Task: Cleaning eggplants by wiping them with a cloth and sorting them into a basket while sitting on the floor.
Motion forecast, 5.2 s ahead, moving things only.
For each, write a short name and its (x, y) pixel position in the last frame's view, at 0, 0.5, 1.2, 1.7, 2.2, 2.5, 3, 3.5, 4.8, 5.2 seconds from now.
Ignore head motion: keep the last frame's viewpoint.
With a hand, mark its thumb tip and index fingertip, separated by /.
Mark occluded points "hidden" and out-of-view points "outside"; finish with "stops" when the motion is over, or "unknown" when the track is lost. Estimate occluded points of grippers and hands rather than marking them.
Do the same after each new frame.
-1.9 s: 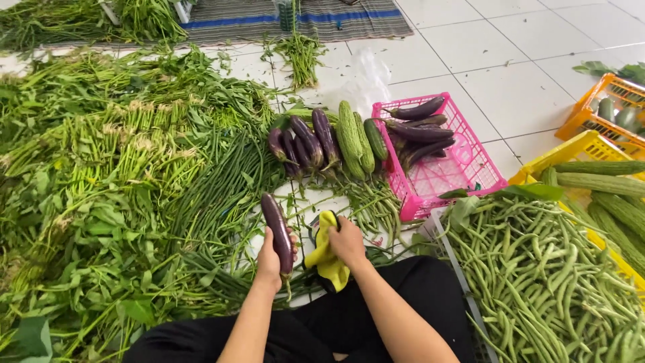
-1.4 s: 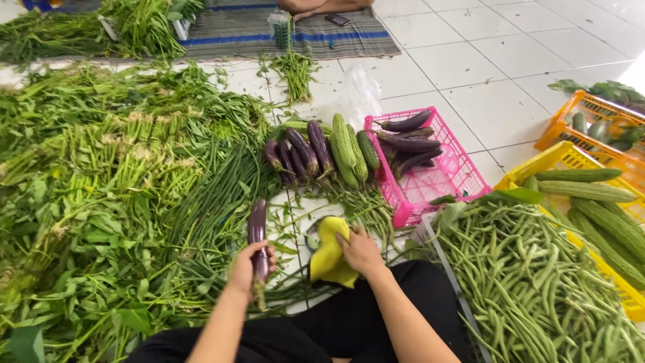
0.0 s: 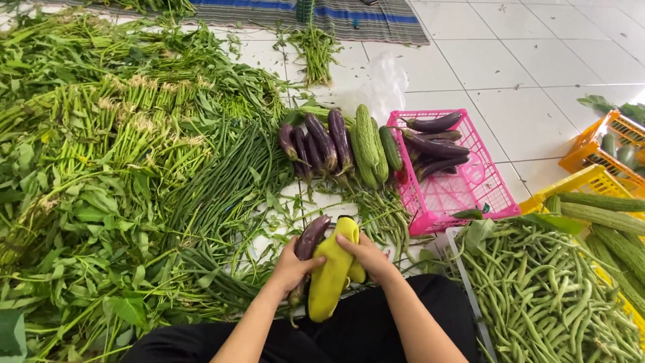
long purple eggplant: (304, 252) (272, 233) (317, 255) (286, 235) (294, 253) (287, 238) (316, 261) hidden (306, 246) (292, 246)
yellow and grey cloth: (333, 267) (317, 262) (314, 235) (300, 241) (319, 234) (307, 243) (333, 234) (309, 238) (311, 246) (312, 249)
left hand: (328, 257)/(313, 246) (290, 234)/(274, 232) (321, 254)/(320, 247) (269, 229)/(286, 228) (270, 239)/(306, 248) (272, 235)/(299, 242) (305, 249)/(318, 263) (263, 230)/(301, 222) (313, 260)/(299, 244) (280, 241)/(290, 244)
right hand: (333, 236)/(342, 240) (332, 271)/(343, 275) (346, 226)/(329, 224) (293, 278)/(284, 268) (304, 258)/(298, 264) (301, 285)/(289, 274) (330, 242)/(323, 256) (303, 280)/(293, 267) (329, 235)/(310, 226) (321, 242)/(307, 236)

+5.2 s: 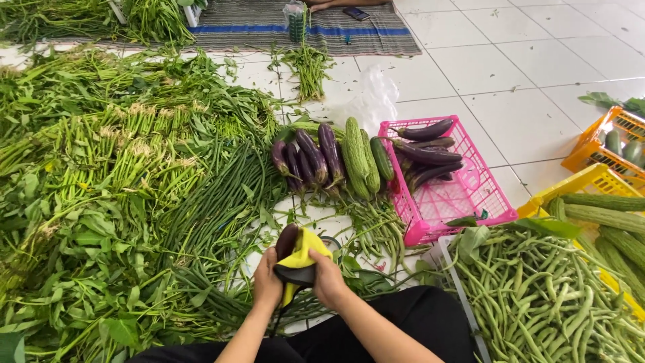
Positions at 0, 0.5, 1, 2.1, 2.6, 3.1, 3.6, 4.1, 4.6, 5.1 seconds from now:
long purple eggplant: (284, 257) (293, 275) (292, 266) (295, 252) (304, 278) (276, 247) (311, 278) (303, 268) (271, 251) (289, 246)
yellow and grey cloth: (303, 259) (306, 259) (304, 264) (313, 253) (323, 249) (297, 262) (331, 238) (324, 246) (303, 264) (308, 258)
left hand: (271, 253)/(283, 255) (279, 260)/(273, 252) (276, 252)/(303, 255) (273, 247)/(312, 237) (282, 258)/(319, 260) (253, 245)/(289, 241) (290, 262)/(322, 262) (284, 260)/(309, 275) (259, 245)/(281, 259) (281, 248)/(301, 239)
right hand: (312, 252)/(299, 247) (318, 251)/(306, 255) (300, 270)/(293, 285) (302, 279)/(301, 280) (311, 261)/(312, 282) (289, 303)/(290, 305) (319, 252)/(318, 243) (329, 240)/(310, 241) (302, 286)/(300, 291) (296, 280)/(293, 272)

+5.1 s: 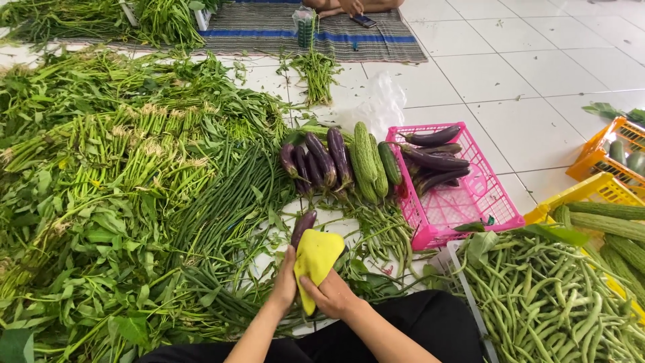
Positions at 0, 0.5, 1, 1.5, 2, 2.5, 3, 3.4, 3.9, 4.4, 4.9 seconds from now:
long purple eggplant: (297, 247) (312, 270) (309, 272) (306, 274) (288, 250) (322, 271) (308, 259) (280, 246) (315, 274) (314, 268) (307, 257)
yellow and grey cloth: (316, 259) (338, 242) (308, 251) (332, 252) (303, 259) (340, 258) (326, 253) (297, 275) (331, 253) (344, 250) (350, 239)
left hand: (290, 248)/(308, 240) (298, 260)/(320, 272) (282, 252)/(292, 242) (291, 258)/(308, 281) (271, 250)/(299, 252) (322, 275)/(322, 275) (298, 259)/(311, 268) (264, 245)/(286, 242) (310, 270)/(327, 271) (290, 258)/(320, 268) (291, 254)/(311, 269)
right hand: (304, 281)/(301, 273) (329, 248)/(324, 253) (301, 277)/(299, 274) (322, 253)/(320, 258) (298, 286)/(296, 285) (339, 242)/(331, 247) (333, 245)/(322, 248) (293, 297)/(289, 296) (329, 245)/(324, 243) (356, 237)/(350, 232) (339, 252)/(330, 246)

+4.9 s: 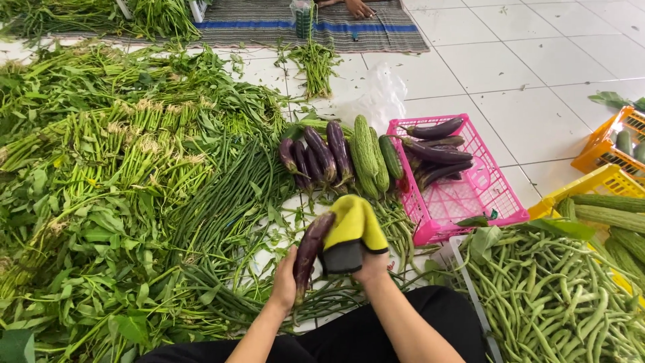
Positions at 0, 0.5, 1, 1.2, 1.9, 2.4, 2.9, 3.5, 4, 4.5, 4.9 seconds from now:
long purple eggplant: (307, 252) (279, 244) (317, 262) (305, 272) (313, 265) (281, 245) (319, 273) (313, 257) (284, 246) (253, 234) (308, 248)
yellow and grey cloth: (351, 234) (291, 277) (335, 242) (321, 247) (331, 235) (294, 272) (332, 252) (341, 233) (291, 243) (342, 227) (325, 249)
left hand: (291, 249)/(311, 264) (267, 246)/(283, 259) (314, 260)/(319, 269) (300, 255)/(302, 253) (306, 258)/(316, 263) (272, 245)/(278, 242) (313, 267)/(320, 279) (301, 258)/(301, 255) (265, 249)/(277, 244) (240, 246)/(260, 241) (297, 252)/(312, 248)
right hand: (340, 247)/(331, 240) (293, 299)/(286, 300) (343, 230)/(331, 226) (320, 251)/(316, 242) (333, 233)/(325, 227) (293, 300)/(283, 283) (340, 239)/(333, 244) (326, 244)/(317, 240) (317, 274)/(302, 264) (361, 255)/(355, 241) (332, 276)/(321, 263)

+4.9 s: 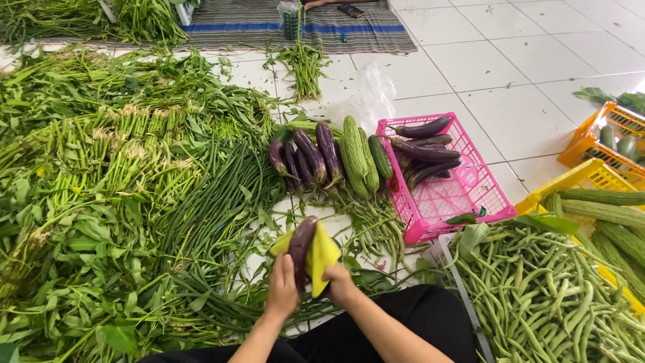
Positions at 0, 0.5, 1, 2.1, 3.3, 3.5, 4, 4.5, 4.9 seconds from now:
long purple eggplant: (299, 252) (269, 251) (269, 248) (305, 260) (316, 256) (321, 257) (314, 268) (313, 269) (298, 274)
yellow and grey cloth: (317, 252) (296, 278) (292, 277) (323, 244) (305, 246) (324, 230) (297, 264) (303, 258) (341, 215)
left hand: (289, 256)/(304, 252) (263, 251)/(263, 257) (271, 249)/(265, 241) (313, 276)/(303, 245) (319, 273)/(310, 248) (318, 273)/(316, 270) (303, 267)/(325, 287) (305, 262)/(324, 284) (273, 257)/(304, 276)
right hand: (325, 279)/(314, 266) (291, 324)/(298, 327) (284, 317)/(287, 323) (338, 238)/(324, 240) (347, 232)/(323, 233) (365, 227)/(343, 220) (327, 251)/(315, 258) (342, 252)/(325, 246) (325, 261)/(323, 241)

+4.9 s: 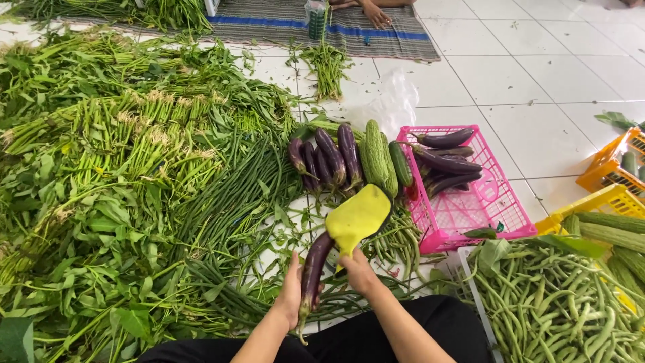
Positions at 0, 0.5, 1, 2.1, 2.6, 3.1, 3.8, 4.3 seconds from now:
long purple eggplant: (313, 270) (278, 247) (325, 269) (310, 252) (307, 248) (277, 243) (315, 260) (283, 251)
yellow and grey cloth: (358, 217) (297, 271) (354, 225) (323, 258) (322, 258) (314, 267) (330, 248) (322, 265)
left hand: (291, 252)/(319, 273) (261, 253)/(291, 248) (308, 263)/(332, 278) (319, 268)/(316, 281) (303, 259)/(324, 254) (267, 250)/(293, 245) (309, 264)/(325, 278) (293, 253)/(285, 243)
right hand: (339, 260)/(337, 240) (309, 329)/(287, 305) (337, 249)/(328, 246) (338, 261)/(320, 246) (318, 283)/(312, 275) (306, 306)/(300, 307) (337, 254)/(322, 249) (315, 294)/(309, 299)

